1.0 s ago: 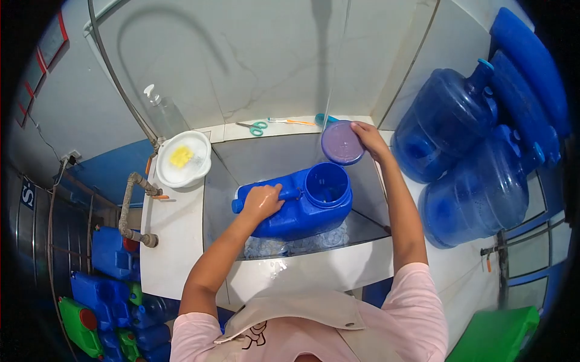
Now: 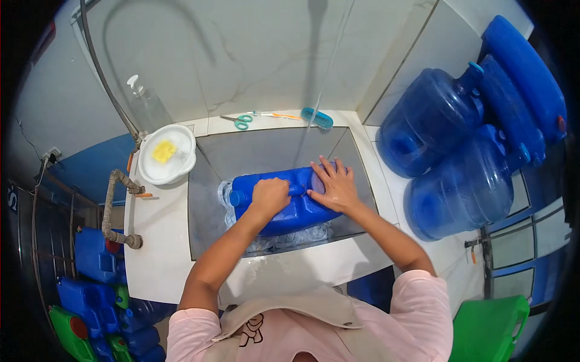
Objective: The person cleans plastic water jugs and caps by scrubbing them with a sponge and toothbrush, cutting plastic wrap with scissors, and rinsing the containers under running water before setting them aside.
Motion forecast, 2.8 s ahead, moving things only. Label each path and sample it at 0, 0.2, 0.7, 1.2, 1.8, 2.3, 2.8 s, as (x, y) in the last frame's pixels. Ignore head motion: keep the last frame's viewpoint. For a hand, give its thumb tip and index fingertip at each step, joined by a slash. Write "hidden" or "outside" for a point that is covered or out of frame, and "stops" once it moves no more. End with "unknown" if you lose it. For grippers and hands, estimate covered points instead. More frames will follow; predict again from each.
blue plastic jerrycan: (285, 203) (282, 206) (289, 184) (296, 180) (273, 197) (253, 208) (181, 214)
round purple jug lid: (324, 181) (319, 190) (319, 137) (324, 137) (271, 177) (276, 195) (98, 175)
left hand: (286, 196)/(283, 190) (277, 202)/(272, 195) (286, 151)/(280, 145) (298, 154)/(290, 149) (245, 197)/(240, 192) (234, 211)/(224, 206) (109, 263)/(105, 252)
right hand: (311, 193)/(315, 164) (307, 170)/(311, 158) (307, 114)/(300, 117) (309, 113)/(306, 116) (308, 114)/(305, 119) (302, 155)/(306, 162) (298, 129)/(290, 138)

